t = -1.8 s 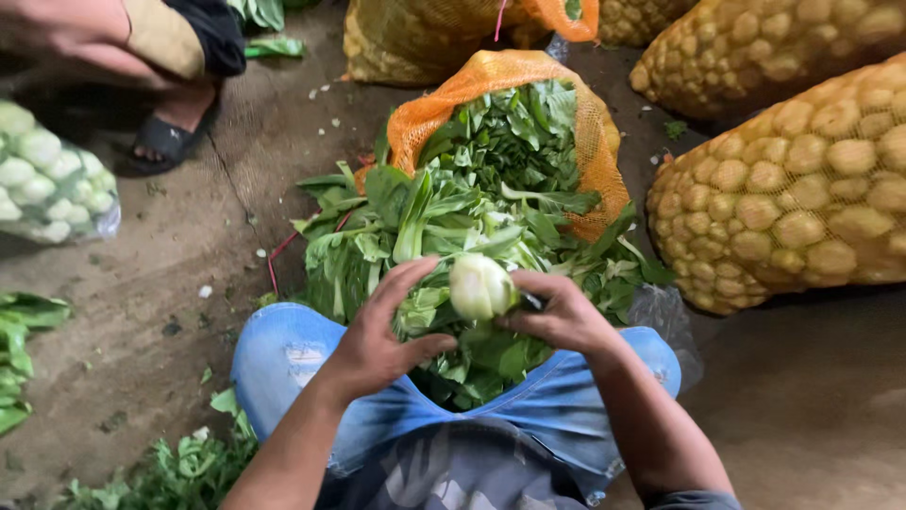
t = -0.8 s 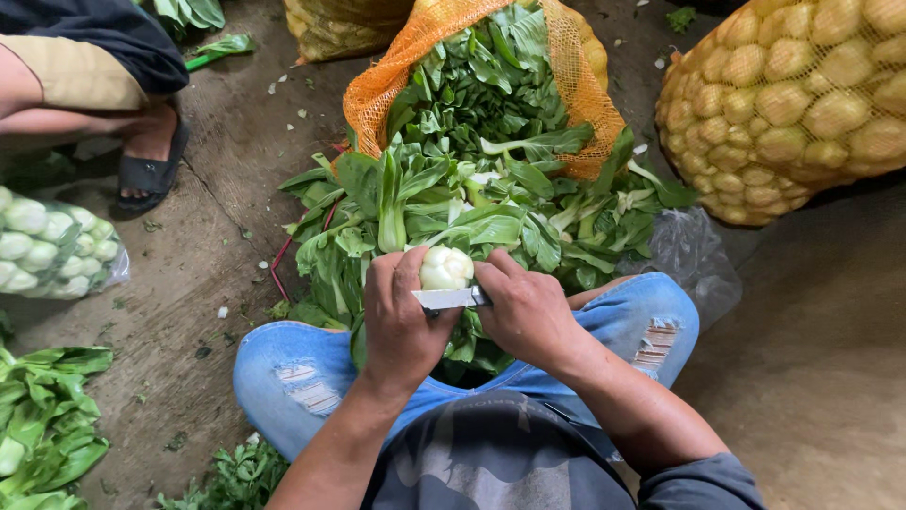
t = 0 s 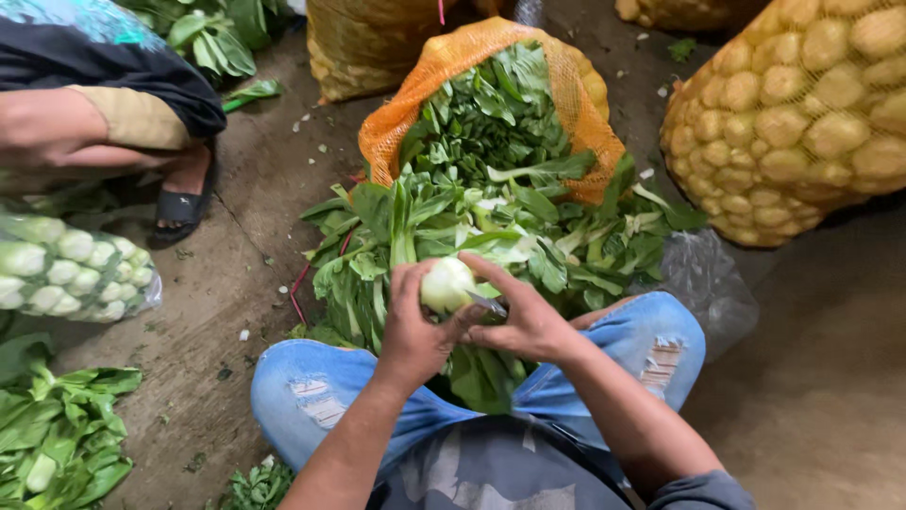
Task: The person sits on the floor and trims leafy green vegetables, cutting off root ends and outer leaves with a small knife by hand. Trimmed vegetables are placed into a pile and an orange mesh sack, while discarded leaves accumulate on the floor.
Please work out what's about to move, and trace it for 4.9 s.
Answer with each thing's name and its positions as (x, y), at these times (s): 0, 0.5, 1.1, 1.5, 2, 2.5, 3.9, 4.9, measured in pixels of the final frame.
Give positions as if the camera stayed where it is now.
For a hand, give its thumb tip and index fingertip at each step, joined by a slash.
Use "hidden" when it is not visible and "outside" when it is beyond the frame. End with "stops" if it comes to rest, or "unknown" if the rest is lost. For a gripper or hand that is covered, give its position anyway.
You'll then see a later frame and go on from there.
small knife with dark handle: (488, 306) (561, 273) (557, 237) (573, 233) (568, 207) (499, 220) (500, 292) (562, 216)
bok choy head: (449, 288) (515, 263) (504, 252) (478, 248) (442, 230) (450, 268) (484, 271) (202, 370)
left hand: (491, 302)/(451, 256) (509, 273)/(508, 231) (500, 229)/(499, 197) (484, 218)/(476, 187) (445, 214)/(439, 186) (407, 228)/(427, 208) (504, 305)/(482, 250) (88, 377)/(116, 348)
right hand: (485, 318)/(482, 247) (558, 294)/(540, 227) (528, 259)/(523, 235) (538, 253)/(533, 204) (561, 224)/(558, 194) (473, 246)/(471, 196) (534, 292)/(506, 255) (523, 217)/(531, 193)

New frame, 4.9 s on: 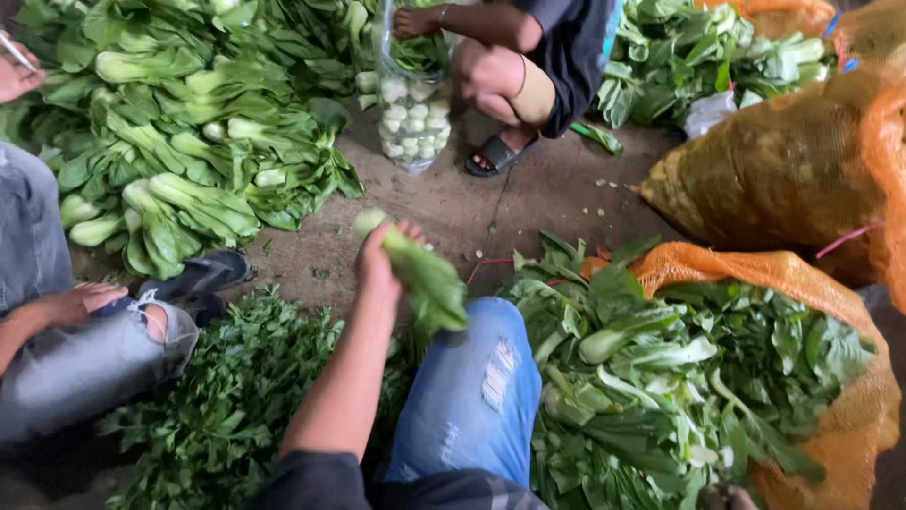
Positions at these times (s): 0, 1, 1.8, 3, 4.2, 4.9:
small knife with dark handle: (719, 493) (711, 468) (720, 490) (683, 481) (653, 446) (670, 493)
bok choy head: hidden hidden (592, 406) (672, 397) (652, 447) (647, 456)
left hand: (380, 205)/(399, 205) (564, 157)/(568, 132) (549, 411)/(558, 365) (674, 430)/(686, 370) (636, 465)/(674, 422) (629, 476)/(671, 438)
right hand: (687, 451)/(712, 443) (725, 477)/(717, 470) outside outside/(724, 480) (662, 485)/(673, 471) (626, 489)/(673, 439)

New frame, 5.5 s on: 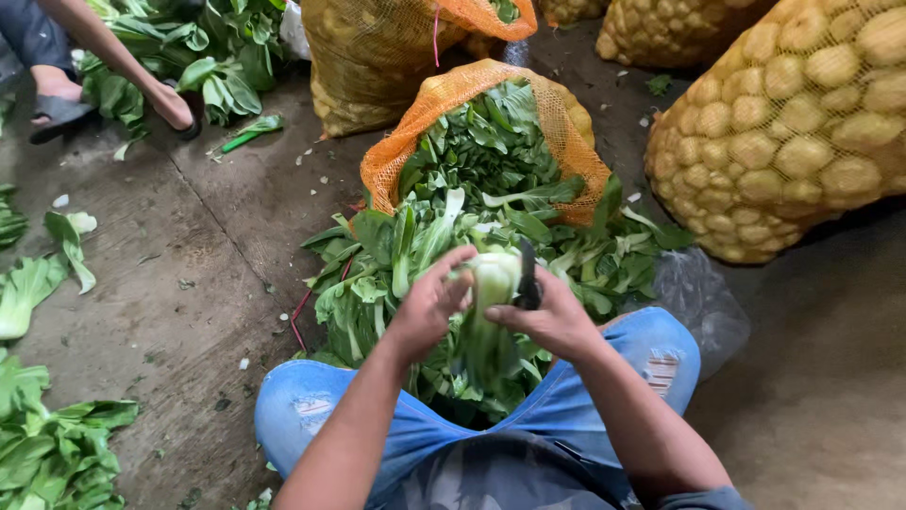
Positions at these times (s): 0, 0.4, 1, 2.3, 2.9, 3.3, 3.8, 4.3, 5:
small knife with dark handle: (527, 276) (520, 262) (540, 282) (588, 268) (514, 292) (440, 330) (453, 357) (496, 333) (525, 240)
bok choy head: (490, 300) (431, 332) (267, 465) hidden hidden hidden hidden hidden hidden
bok choy head: (402, 255) (402, 255) (402, 255) (396, 239) (362, 274) (402, 325) (416, 349) (430, 343) (244, 283)
left hand: (469, 280)/(480, 248) (394, 287)/(430, 276) (225, 461)/(244, 448) (408, 260)/(375, 252) (366, 297)/(341, 259) (399, 353)/(391, 305) (426, 380)/(406, 338) (412, 370)/(423, 318) (145, 289)/(158, 275)
right hand: (493, 314)/(494, 268) (495, 287)/(481, 270) (519, 292)/(520, 280) (567, 270)/(569, 262) (523, 301)/(508, 271) (468, 334)/(446, 298) (486, 363)/(458, 327) (474, 361)/(457, 311) (503, 264)/(505, 235)

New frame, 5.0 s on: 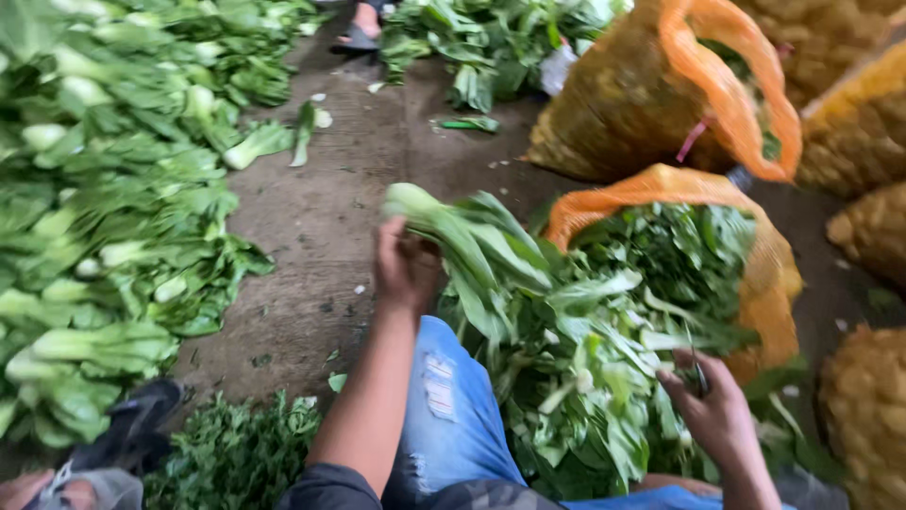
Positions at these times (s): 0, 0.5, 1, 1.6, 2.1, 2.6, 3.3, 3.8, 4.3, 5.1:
small knife with dark handle: (695, 368) (673, 400) (743, 362) (803, 401) (865, 457) outside outside hidden hidden (822, 358)
bok choy head: (460, 248) (355, 388) hidden hidden hidden hidden hidden hidden hidden hidden
orange mesh sack of greens: (672, 262) (672, 262) (672, 262) (659, 281) (666, 275) (612, 275) (613, 297) stops
bok choy leaf with green stalk: hidden hidden hidden (799, 397) (848, 316) (734, 392) (734, 392) (734, 392) (734, 392) hidden
left hand: (394, 207)/(407, 203) (348, 347)/(367, 347) (418, 142)/(419, 134) (581, 286)/(554, 264) (587, 225)/(582, 233) (536, 249)/(534, 242) (434, 277)/(429, 273) (453, 297)/(448, 291) (494, 305)/(484, 293) (576, 225)/(575, 228)
right hand: (658, 374)/(674, 351) (655, 407)/(674, 392) (725, 368)/(736, 363) (769, 382)/(800, 385) outside (897, 500)/outside outside outside outside (784, 348)/(780, 347)

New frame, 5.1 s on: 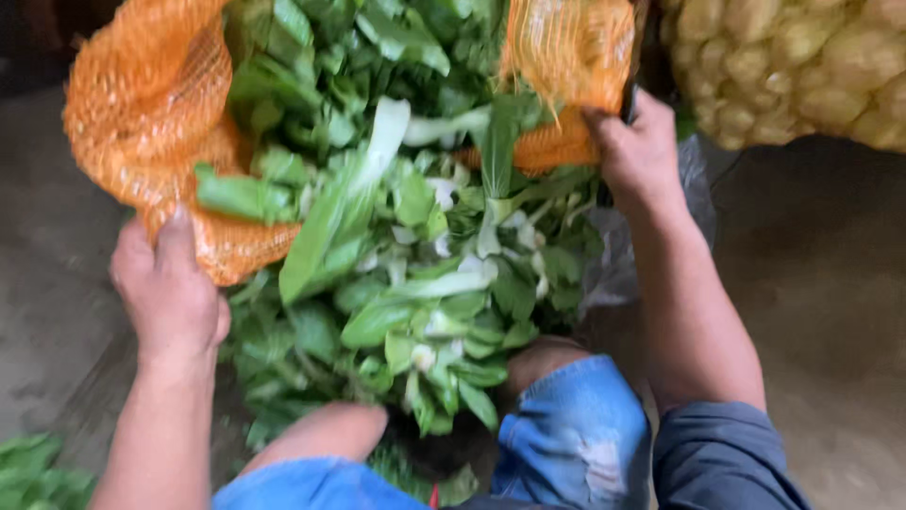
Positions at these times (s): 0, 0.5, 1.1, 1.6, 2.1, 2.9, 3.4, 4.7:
small knife with dark handle: (633, 85) (751, 275) (893, 501) (712, 442) (679, 453) (610, 500) (603, 453) (577, 161)
orange mesh sack of greens: (361, 99) (375, 61) (352, 16) outside outside (334, 7) (298, 59) (319, 139)
left hand: (175, 204)/(183, 191) (397, 108)/(369, 117) (375, 99)/(352, 106) (351, 101)/(328, 132) (340, 159)/(320, 174) (330, 188)/(333, 184) (275, 157)/(273, 151) (225, 258)/(189, 218)
right hand: (584, 100)/(580, 92) (413, 114)/(416, 133) (846, 489)/(827, 466) (694, 436)/(679, 422) (666, 455)/(654, 446) (597, 497)/(593, 494) (584, 445)/(583, 435) (545, 180)/(568, 171)

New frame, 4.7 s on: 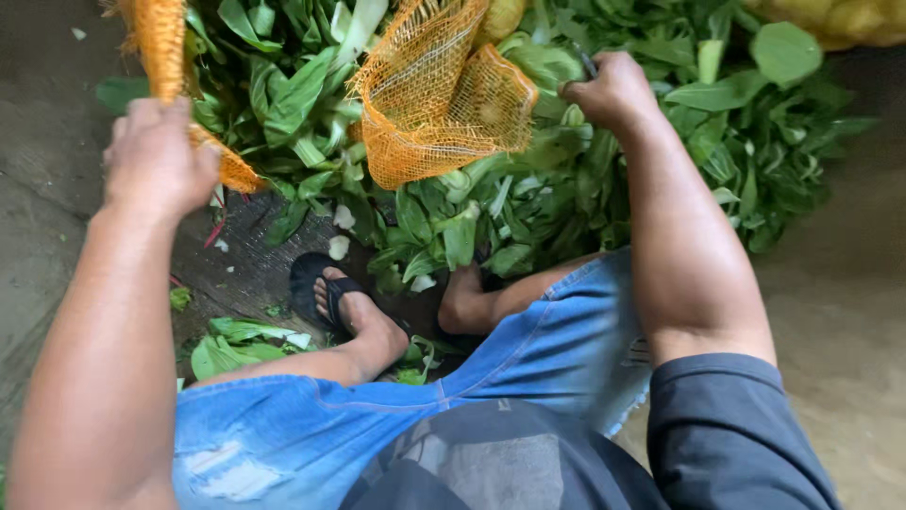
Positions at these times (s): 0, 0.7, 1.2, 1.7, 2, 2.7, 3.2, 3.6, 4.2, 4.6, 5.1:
small knife with dark handle: (586, 62) (524, 165) (562, 72) (446, 191) (513, 87) (465, 128) (556, 161) (625, 186) (509, 133) (482, 133) (543, 110)
orange mesh sack of greens: (326, 78) outside (322, 26) (322, 26) (322, 26) (322, 26) (367, 50) stops
bok choy leaf with white stalk: (319, 78) (319, 78) (319, 78) (319, 78) (319, 78) (319, 78) (319, 78) (319, 78) (365, 107) (364, 123) (451, 102)
left hand: (215, 146)/(182, 95) (297, 194)/(275, 146) (331, 186)/(304, 134) (342, 200)/(314, 144) (353, 203)/(327, 144) (347, 199)/(317, 136) (272, 162)/(238, 119) (261, 104)/(222, 81) (367, 166)/(317, 144) (352, 190)/(334, 176) (547, 182)/(530, 125)
right hand: (554, 85)/(577, 79) (445, 189)/(468, 180) (548, 91)/(528, 76) (454, 208)/(450, 198) (508, 102)/(512, 92) (480, 162)/(488, 132) (616, 217)/(618, 212) (607, 201)/(611, 186) (500, 142)/(508, 119) (482, 150)/(485, 125) (539, 128)/(546, 98)

